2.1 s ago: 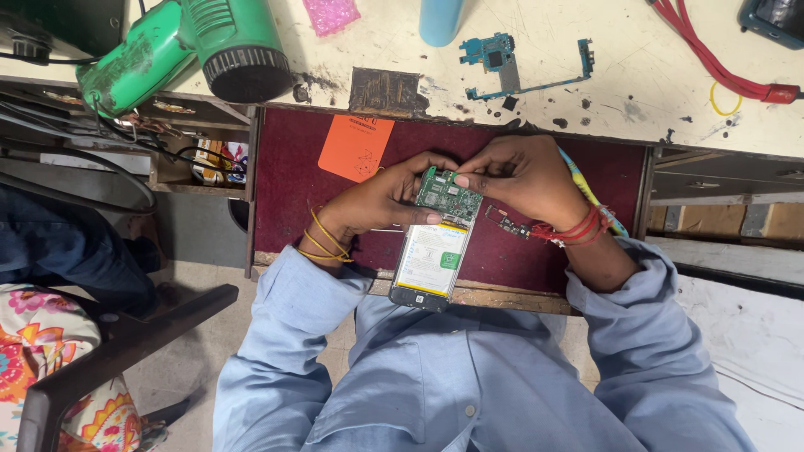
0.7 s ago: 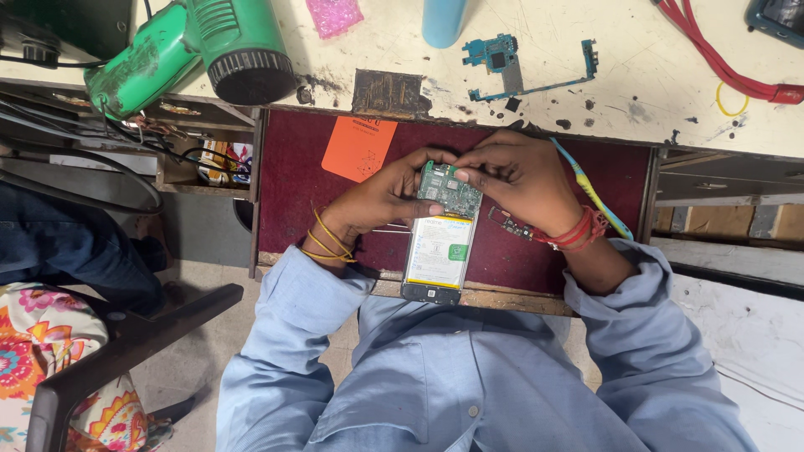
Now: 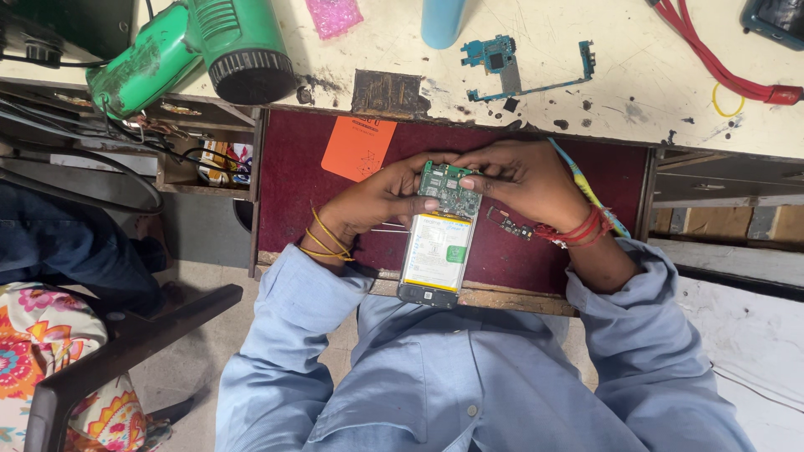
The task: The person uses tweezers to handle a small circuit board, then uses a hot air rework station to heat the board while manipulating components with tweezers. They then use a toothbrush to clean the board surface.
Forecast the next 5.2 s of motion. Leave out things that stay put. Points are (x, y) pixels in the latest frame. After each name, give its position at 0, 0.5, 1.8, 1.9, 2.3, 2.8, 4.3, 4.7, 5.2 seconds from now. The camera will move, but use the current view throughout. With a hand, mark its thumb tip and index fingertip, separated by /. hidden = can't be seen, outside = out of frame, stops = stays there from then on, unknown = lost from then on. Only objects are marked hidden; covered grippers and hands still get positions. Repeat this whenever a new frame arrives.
opened smartphone with green circuit board: (440, 236) (382, 223) (420, 214) (421, 213) (420, 210) (421, 208) stops
metal tweezers: (392, 227) (445, 231) (553, 180) stops
left hand: (437, 208)/(457, 160) (375, 195)/(390, 143) (445, 206)/(457, 194) (442, 210)/(456, 184) (420, 254)/(425, 173) (414, 243)/(427, 179) (437, 239)/(424, 172) (439, 234)/(429, 174) (456, 229)/(457, 188)
right hand: (464, 185)/(458, 163) (461, 242)/(463, 218) (467, 232)/(452, 166) (469, 233)/(456, 167) (469, 235)/(462, 172) (472, 242)/(461, 177) (508, 134)/(512, 109) (516, 180)/(514, 176) (489, 216)/(478, 204)

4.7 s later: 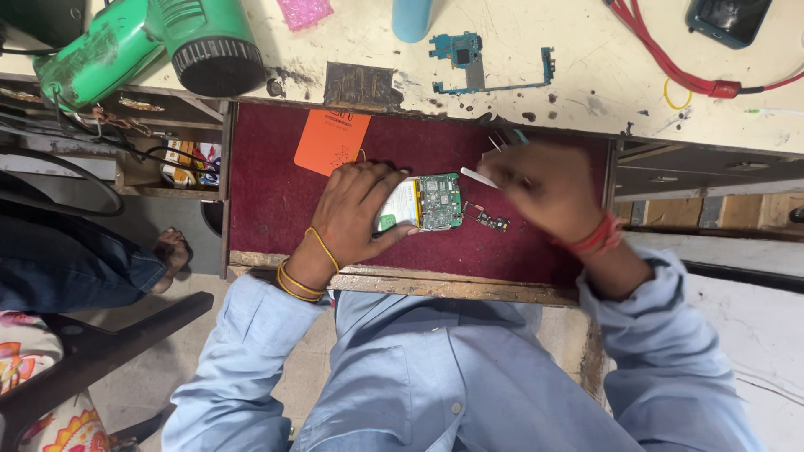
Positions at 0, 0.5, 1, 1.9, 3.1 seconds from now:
left hand: (415, 229)/(404, 170) (432, 224)/(431, 184) stops
right hand: (489, 174)/(486, 169) (464, 211)/(452, 199) (452, 213)/(449, 197) (452, 213)/(450, 199) (461, 211)/(447, 199)

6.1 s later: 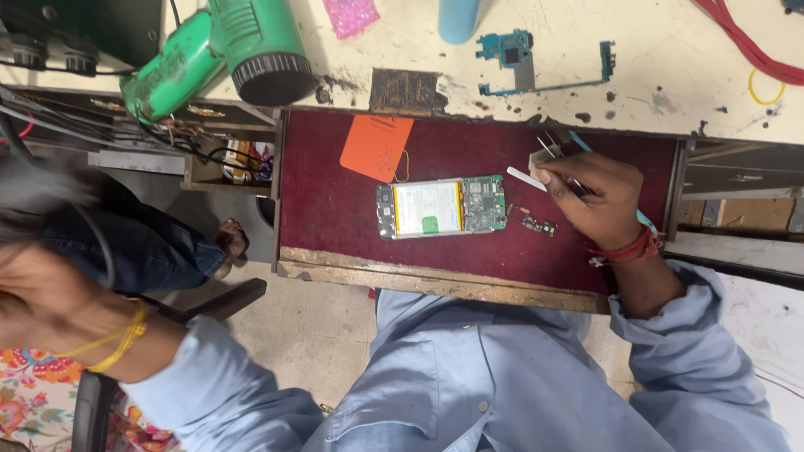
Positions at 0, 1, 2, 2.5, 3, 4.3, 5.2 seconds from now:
black hot air rework handpiece: (31, 201) (446, 136) (440, 142) (437, 140) (431, 139) (413, 129) (415, 130)
light blue squeeze bottle: (459, 19) (459, 19) (459, 19) (459, 19) (459, 19) (602, 189) (579, 193)
metal tweezers: (565, 169) (556, 157) stops
left hand: outside (479, 94)/(458, 99) (470, 108)/(451, 119) (467, 107)/(447, 121) (457, 103)/(441, 118) (413, 79)/(405, 96) (416, 76)/(403, 96)
right hand: (546, 174)/(542, 161) (491, 240)/(495, 171) (492, 239)/(493, 173) (493, 237)/(493, 172) (492, 239)/(493, 172) (574, 202)/(601, 161) (564, 208)/(570, 173)

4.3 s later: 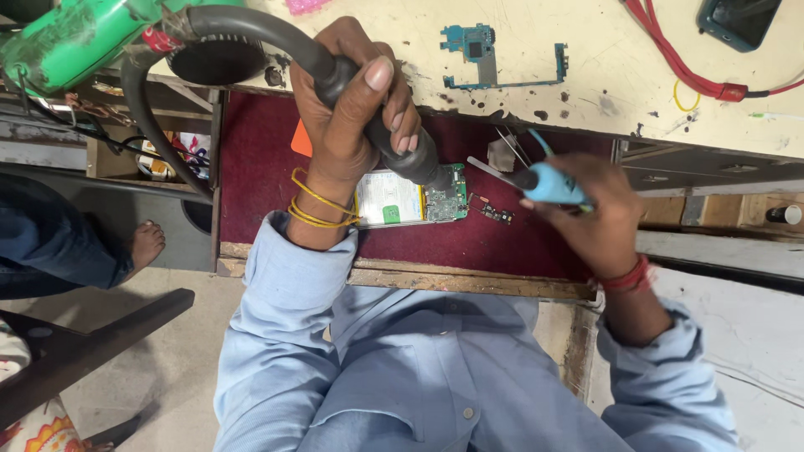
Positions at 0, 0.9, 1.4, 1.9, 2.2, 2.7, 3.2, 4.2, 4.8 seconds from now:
light blue squeeze bottle: (555, 186) (534, 190) (622, 26) (554, 3) (554, 3) (554, 3) (554, 3) hidden hidden
metal tweezers: (516, 151) (516, 151) (516, 151) (516, 151) (516, 151) (538, 161) (569, 214) (567, 169) (526, 165)
right hand: (523, 199)/(549, 160) (514, 205)/(520, 171) (586, 51)/(643, 10) unknown

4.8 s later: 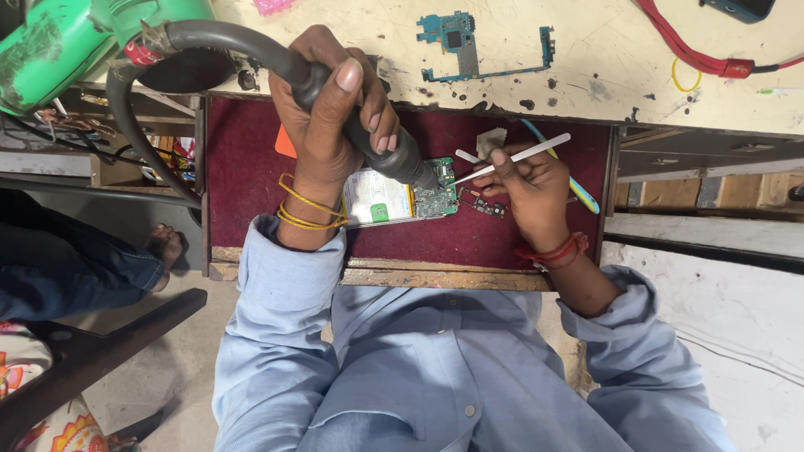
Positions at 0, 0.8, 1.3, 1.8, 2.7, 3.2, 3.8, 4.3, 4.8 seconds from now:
right hand: (500, 155)/(491, 156) (492, 157)/(486, 157) (490, 158)/(487, 158) (490, 158)/(484, 157) (487, 164)/(481, 161) stops

